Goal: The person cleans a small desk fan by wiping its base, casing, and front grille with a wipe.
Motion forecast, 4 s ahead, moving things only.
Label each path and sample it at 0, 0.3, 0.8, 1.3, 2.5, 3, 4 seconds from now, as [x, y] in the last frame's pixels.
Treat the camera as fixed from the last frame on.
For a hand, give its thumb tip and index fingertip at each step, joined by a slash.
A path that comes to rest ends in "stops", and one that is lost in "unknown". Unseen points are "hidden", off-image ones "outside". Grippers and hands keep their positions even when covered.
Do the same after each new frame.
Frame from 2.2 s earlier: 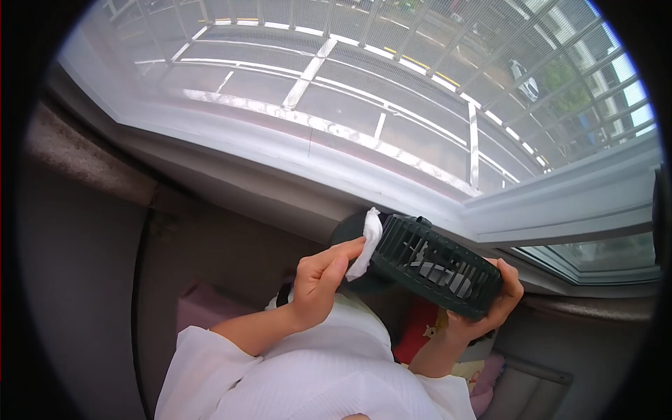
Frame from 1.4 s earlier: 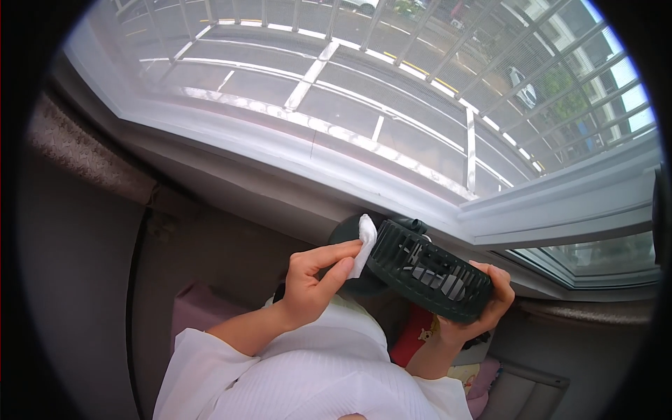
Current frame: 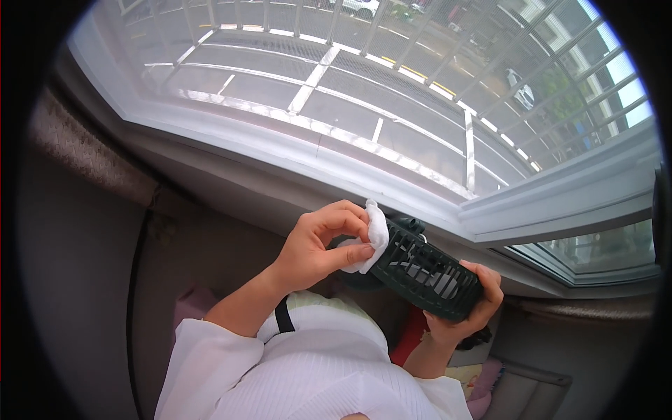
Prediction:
white wipe: [371, 237] [380, 224] [365, 227] [372, 240] [377, 220] [386, 210] [404, 219]
left hand: [369, 254]/[369, 241] [384, 234]/[381, 221] [371, 241]/[369, 224] [369, 253]/[371, 237] [375, 235]/[384, 211] [383, 220]/[381, 208] [386, 248]/[407, 226]
right hand: [415, 299]/[479, 267] [412, 298]/[477, 269] [399, 299]/[463, 276] [406, 292]/[474, 264] [402, 280]/[465, 265] [402, 282]/[464, 270] [402, 273]/[465, 261]

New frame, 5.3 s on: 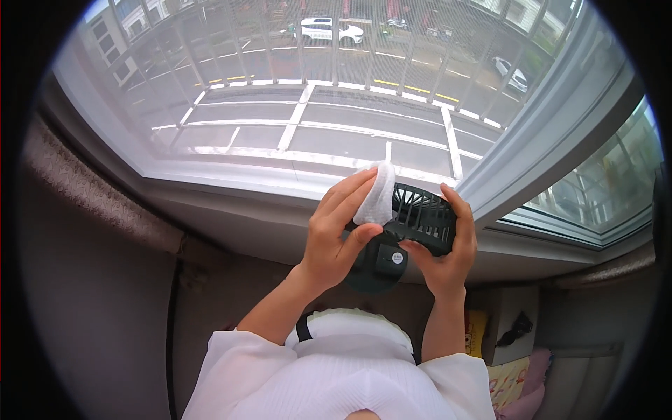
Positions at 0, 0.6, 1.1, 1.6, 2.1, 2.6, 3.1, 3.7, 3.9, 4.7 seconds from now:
small dark green desk fan: [410, 223] [419, 222] [401, 226] [389, 227] [395, 230] [394, 235] [399, 232] [396, 230] [385, 234] [393, 235]
white wipe: [378, 195] [382, 208] [365, 215] [326, 215] [367, 187] [349, 211] [354, 204] [380, 186] [365, 186] [346, 203]
left hand: [384, 226]/[374, 179] [387, 250]/[400, 234] [360, 246]/[370, 231] [308, 230]/[304, 214] [366, 226]/[372, 194] [345, 255]/[351, 235] [359, 246]/[362, 225] [371, 201]/[373, 182] [353, 190]/[355, 184] [354, 214]/[354, 195]
right hand: [394, 241]/[441, 191] [387, 235]/[427, 189] [378, 244]/[424, 195] [385, 244]/[426, 198] [383, 248]/[426, 200] [383, 254]/[424, 205] [386, 253]/[428, 206] [388, 247]/[431, 199] [389, 251]/[430, 203] [398, 263]/[446, 206]

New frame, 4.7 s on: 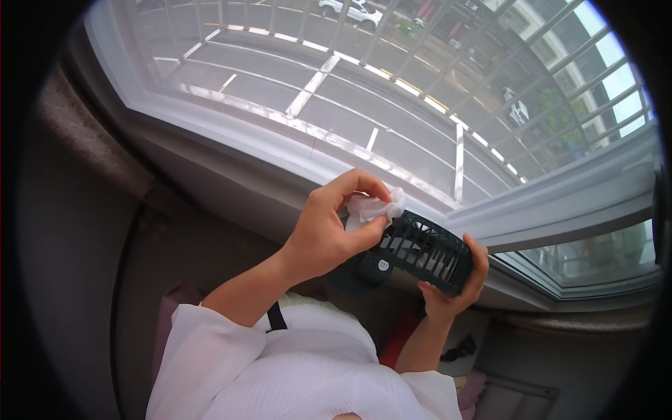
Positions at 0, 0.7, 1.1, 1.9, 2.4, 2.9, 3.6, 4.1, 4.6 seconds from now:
small dark green desk fan: [408, 252] [408, 252] [408, 249] [405, 247] [408, 245] [410, 241] [408, 244] [401, 255] [418, 263]
white wipe: [375, 208] [367, 220] [366, 232] [364, 215] [373, 198] [373, 202] [359, 224] [355, 210] [410, 224]
left hand: [379, 222]/[386, 201] [378, 229]/[378, 219] [365, 241]/[368, 229] [350, 233]/[358, 223] [361, 216]/[367, 202] [358, 217]/[366, 205] [345, 234]/[353, 225] [336, 213]/[346, 202] [391, 248]/[412, 230]
right hand: [410, 283]/[466, 237] [408, 284]/[465, 236] [409, 279]/[468, 235] [417, 285]/[474, 238] [421, 281]/[476, 235] [424, 277]/[477, 234] [417, 277]/[469, 234] [398, 277]/[454, 249] [395, 270]/[457, 242]

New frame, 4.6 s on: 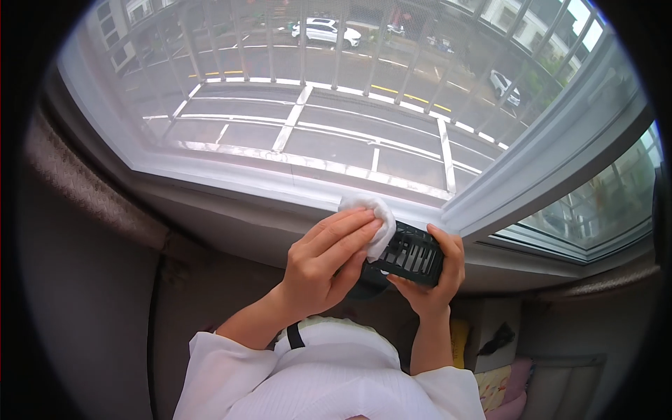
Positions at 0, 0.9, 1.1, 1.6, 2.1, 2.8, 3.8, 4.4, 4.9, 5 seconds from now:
small dark green desk fan: [399, 255] [393, 264] [384, 263] [355, 253] [344, 252] [361, 266] [345, 265] [393, 259] [383, 253] [383, 251]
white wipe: [375, 220] [379, 237] [372, 232] [380, 238] [368, 255] [373, 238] [365, 258] [401, 191] [430, 249] [430, 262]
left hand: [364, 246]/[377, 225] [384, 289]/[386, 236] [384, 289]/[363, 214] [391, 286]/[375, 222] [395, 279]/[378, 223] [394, 280]/[375, 225] [390, 275]/[375, 236] [398, 284]/[376, 232] [391, 282]/[367, 220] [393, 278]/[370, 221]
right hand: [381, 266]/[430, 228] [395, 258]/[431, 195] [390, 240]/[394, 211] [401, 271]/[395, 261] [393, 272]/[386, 257] [401, 247]/[392, 229] [381, 283]/[388, 276] [411, 213]/[420, 205] [423, 269]/[431, 261] [422, 280]/[428, 273]

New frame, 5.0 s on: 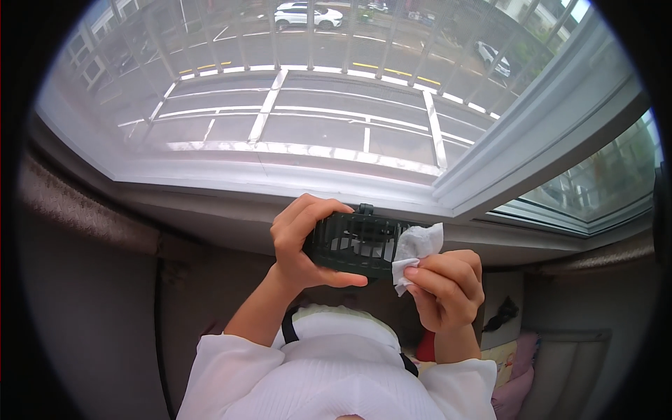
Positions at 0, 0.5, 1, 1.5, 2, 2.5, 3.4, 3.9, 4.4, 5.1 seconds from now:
small dark green desk fan: [362, 243] [363, 250] [362, 254] [364, 254] [364, 256] [378, 243] [376, 252] [372, 245] [371, 246] [376, 241]
white wipe: [415, 252] [414, 245] [425, 258] [419, 255] [416, 251] [414, 235] [413, 230] [420, 230] [419, 241] [427, 245]
left hand: [375, 271]/[345, 210] [372, 281]/[343, 218] [364, 286]/[334, 220] [358, 290]/[326, 217] [356, 293]/[325, 216] [402, 279]/[376, 212] [395, 286]/[363, 224] [393, 277]/[361, 214] [390, 275]/[361, 210] [385, 276]/[352, 204]
right hand: [407, 272]/[412, 265] [408, 271]/[411, 265] [435, 275]/[446, 264] [408, 275]/[418, 268] [409, 276]/[417, 274] [410, 256]/[419, 250] [411, 243]/[420, 233] [410, 255]/[420, 244] [411, 264]/[420, 254] [429, 253]/[443, 238]

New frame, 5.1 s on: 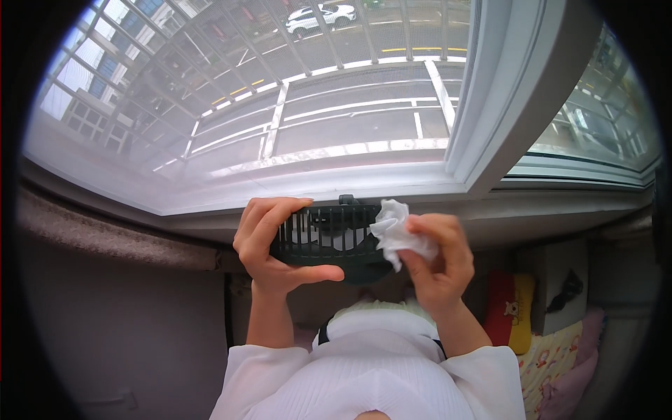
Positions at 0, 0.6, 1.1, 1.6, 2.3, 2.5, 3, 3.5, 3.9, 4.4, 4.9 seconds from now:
white wipe: [397, 233] [392, 229] [413, 215] [392, 193] [398, 224] [396, 205] [399, 213] [404, 217] [417, 237] [397, 236] [400, 242]
left hand: [352, 270]/[302, 203] [351, 269]/[300, 206] [345, 272]/[294, 207] [342, 265]/[290, 199] [346, 266]/[292, 201] [348, 270]/[295, 203] [347, 268]/[294, 203] [350, 265]/[299, 208] [345, 261]/[291, 201] [330, 276]/[278, 210] unknown
right hand: [405, 241]/[413, 222] [389, 243]/[393, 236] [414, 230]/[415, 219] [406, 212]/[405, 199] [395, 235]/[398, 230] [397, 216]/[399, 213] [402, 218]/[400, 218] [401, 220]/[398, 220] [426, 245]/[422, 238] [391, 232]/[394, 225] [387, 238]/[392, 226]

